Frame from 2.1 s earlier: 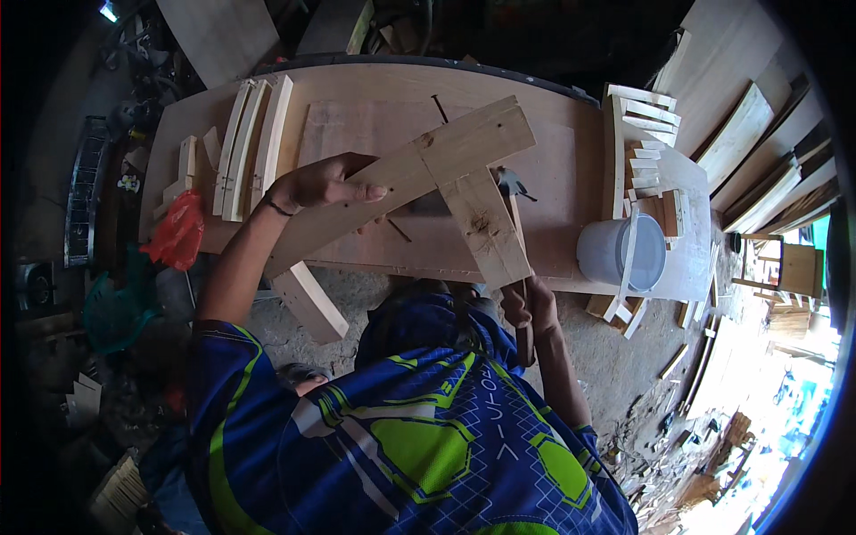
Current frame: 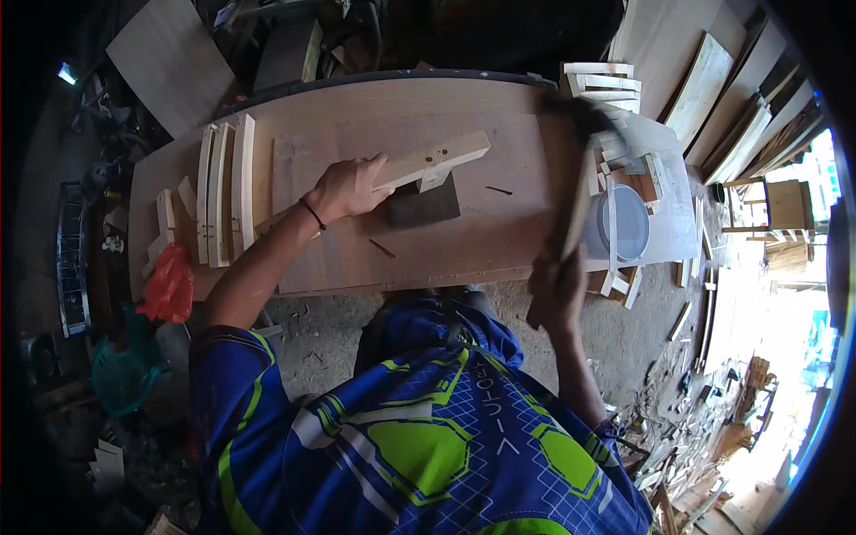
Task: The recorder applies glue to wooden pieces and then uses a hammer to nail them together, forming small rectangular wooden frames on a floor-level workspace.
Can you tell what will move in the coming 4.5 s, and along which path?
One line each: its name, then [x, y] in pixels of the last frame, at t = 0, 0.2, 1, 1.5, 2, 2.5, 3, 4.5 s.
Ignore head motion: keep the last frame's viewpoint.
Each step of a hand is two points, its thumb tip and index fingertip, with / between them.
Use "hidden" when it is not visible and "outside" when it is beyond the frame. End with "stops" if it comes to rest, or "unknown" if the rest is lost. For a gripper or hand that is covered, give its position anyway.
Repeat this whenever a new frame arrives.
curved wooden rail with two blocks: [391, 174] [392, 174] [387, 174] [371, 224] [444, 260] [444, 246] stops
claw hammer: [578, 201] [756, 348] [474, 204] [544, 360] [571, 298] [548, 280] [536, 283] [737, 417]
large nail punch: [499, 190] [499, 190] [499, 190] [499, 190] [499, 190] [499, 190] [500, 195] [495, 226]
left hand: [388, 188]/[380, 163] [390, 187]/[383, 157] [387, 185]/[381, 158] [366, 243]/[355, 210] [448, 271]/[441, 240] [466, 260]/[446, 234] [495, 191]/[496, 184] [486, 224]/[488, 219]
right hand: [544, 254]/[550, 249] [707, 323]/[668, 275] [484, 256]/[496, 256] [535, 380]/[539, 389] [565, 322]/[571, 329] [547, 311]/[557, 307] [540, 314]/[547, 309] [707, 384]/[717, 351]

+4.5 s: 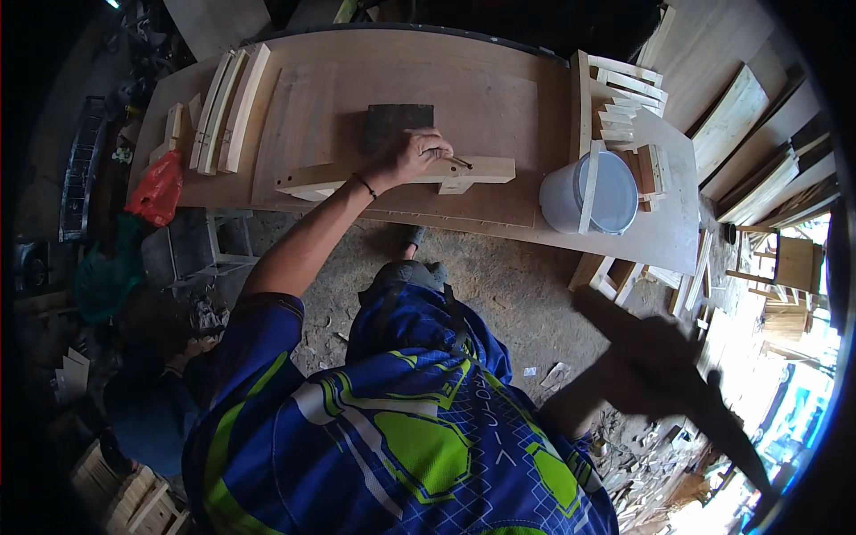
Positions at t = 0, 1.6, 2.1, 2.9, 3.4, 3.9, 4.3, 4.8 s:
claw hammer: [716, 421] [703, 418] [750, 323] [491, 214] [544, 211] [491, 225] [748, 386] [499, 273]
large nail punch: [455, 159] [457, 158] [456, 161] [442, 120] [442, 164] [444, 159] [441, 164] [440, 152]
left hand: [445, 155]/[448, 151] [448, 151]/[448, 149] [446, 154]/[445, 153] [431, 122]/[429, 127] [427, 158]/[430, 154] [424, 162]/[432, 157] [423, 161]/[431, 157] [428, 148]/[433, 146]
right hand: [675, 362]/[693, 317] [571, 281]/[566, 259] [637, 274]/[635, 268] [492, 254]/[506, 257] [524, 249]/[531, 254] [492, 268]/[501, 269] [628, 292]/[631, 278] [491, 308]/[500, 313]

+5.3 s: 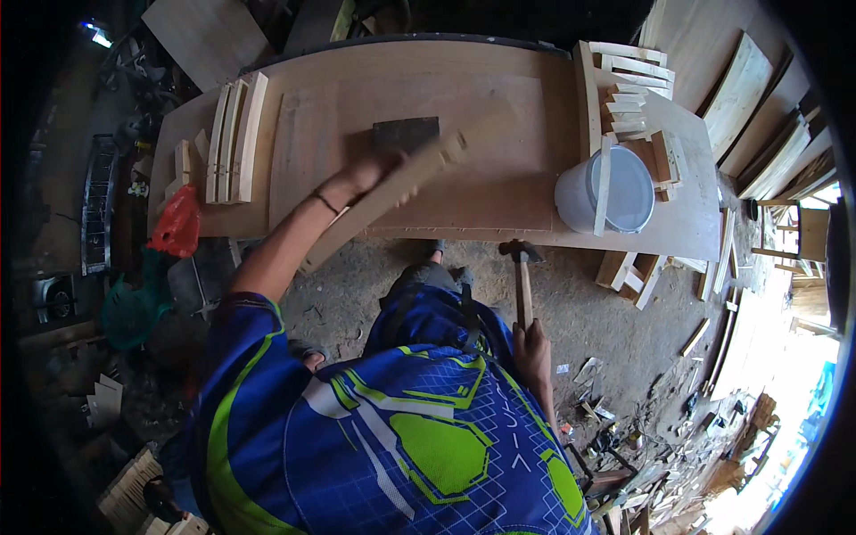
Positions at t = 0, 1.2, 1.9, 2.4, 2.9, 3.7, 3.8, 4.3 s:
curved wooden rail with two blocks: [401, 185] [341, 171] stops
claw hammer: [523, 294] [487, 201] [702, 465] [753, 394] [501, 224] [520, 210] [490, 216] [500, 139]
left hand: [403, 156]/[413, 174] [398, 153]/[397, 149] [411, 150]/[411, 147] [408, 152]/[410, 147] [409, 149]/[411, 145] [426, 148]/[425, 145] [423, 150]/[422, 147] [429, 169]/[430, 147]
right hand: [516, 326]/[524, 334] [483, 236]/[498, 240] [645, 400]/[674, 357] [589, 279]/[595, 252] [494, 262]/[508, 267] [503, 270]/[512, 271] [486, 248]/[498, 254] [476, 162]/[481, 159]

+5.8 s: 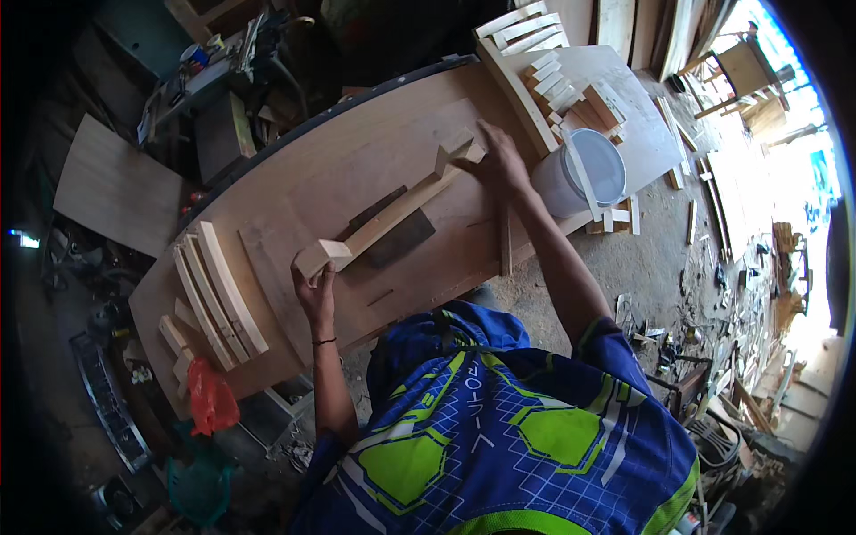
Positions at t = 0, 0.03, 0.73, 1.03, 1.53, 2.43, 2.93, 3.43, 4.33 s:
curved wooden rail with two blocks: [397, 211] [394, 212] [383, 211] [378, 214] [385, 212] [399, 213] [398, 213] [398, 214] [426, 185]
flat wooden glue stick: [580, 175] [580, 175] [625, 161] [618, 186] [597, 172] [468, 165] [474, 136] [468, 163] [366, 259]
left hand: [335, 270]/[313, 255] [331, 265]/[310, 253] [300, 265]/[295, 266] [302, 272]/[302, 279] [309, 271]/[299, 268] [340, 261]/[324, 253] [340, 262]/[320, 251] [340, 264]/[322, 253] [374, 246]/[360, 239]
right hand: [464, 152]/[480, 125] [475, 154]/[492, 120] [635, 168]/[629, 165] [621, 184]/[621, 183] [600, 178]/[593, 180] [482, 188]/[467, 160] [494, 148]/[482, 128] [482, 187]/[468, 160] [396, 285]/[373, 256]

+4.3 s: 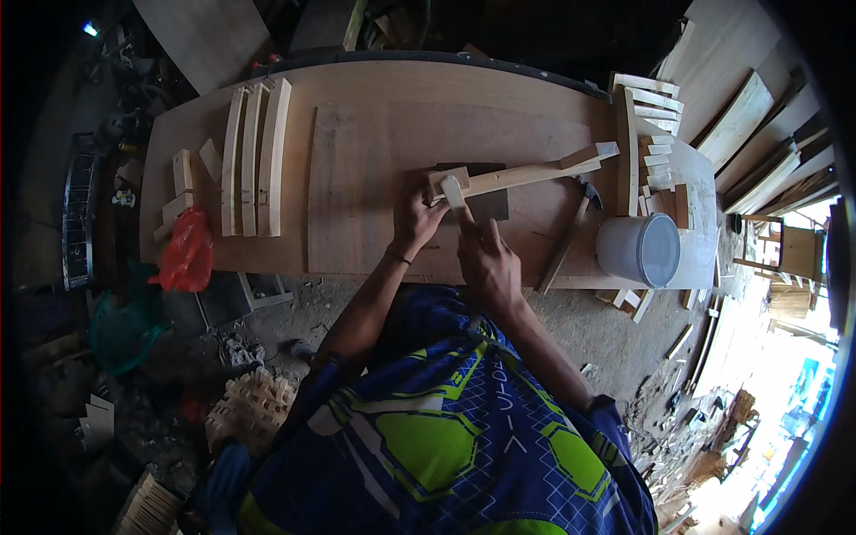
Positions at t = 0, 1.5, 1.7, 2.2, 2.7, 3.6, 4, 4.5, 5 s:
flat wooden glue stick: [461, 207] [656, 251] [658, 259] [662, 280] [572, 241] [502, 195] [466, 212] [609, 198] [649, 249]
left hand: [450, 198]/[440, 185] [414, 192]/[399, 174] [404, 192]/[387, 174] [415, 199]/[397, 184] [450, 203]/[441, 192] [464, 206]/[451, 186] [463, 207]/[450, 188] [453, 206]/[448, 194] [451, 207]/[441, 196]
right hand: [465, 246]/[465, 209] [660, 250]/[657, 254] [640, 231]/[637, 233] [652, 290]/[653, 282] [572, 253]/[565, 245] [504, 228]/[506, 204] [471, 248]/[471, 227] [609, 229]/[612, 217] [669, 246]/[671, 236]

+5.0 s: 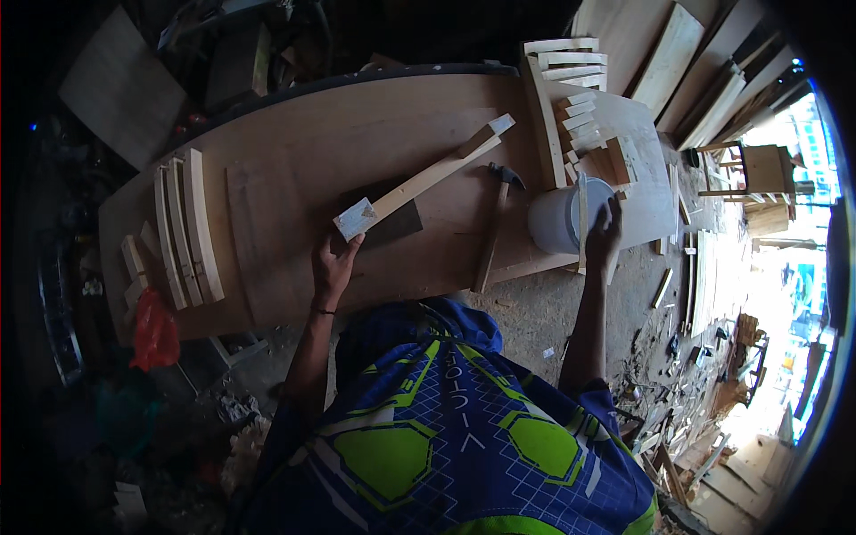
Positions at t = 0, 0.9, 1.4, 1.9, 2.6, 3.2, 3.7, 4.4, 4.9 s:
curved wooden rail with nails: [201, 225] [201, 225] [201, 225] [201, 225] [201, 225] [206, 208] [167, 246] [644, 174] [479, 124]
left hand: [357, 236]/[347, 227] [335, 262]/[311, 239] [238, 285]/[229, 282] [267, 260]/[261, 252] [228, 283]/[203, 279] [230, 264]/[211, 262] [251, 337]/[215, 326] [363, 223]/[346, 196] [369, 214]/[357, 195]
right hand: [604, 207]/[605, 195] [536, 251]/[542, 265] [509, 284]/[528, 263] [484, 315]/[485, 293] [498, 329]/[502, 319] [352, 292]/[353, 286] [203, 310]/[212, 240] [701, 156]/[673, 134] [498, 147]/[463, 124]

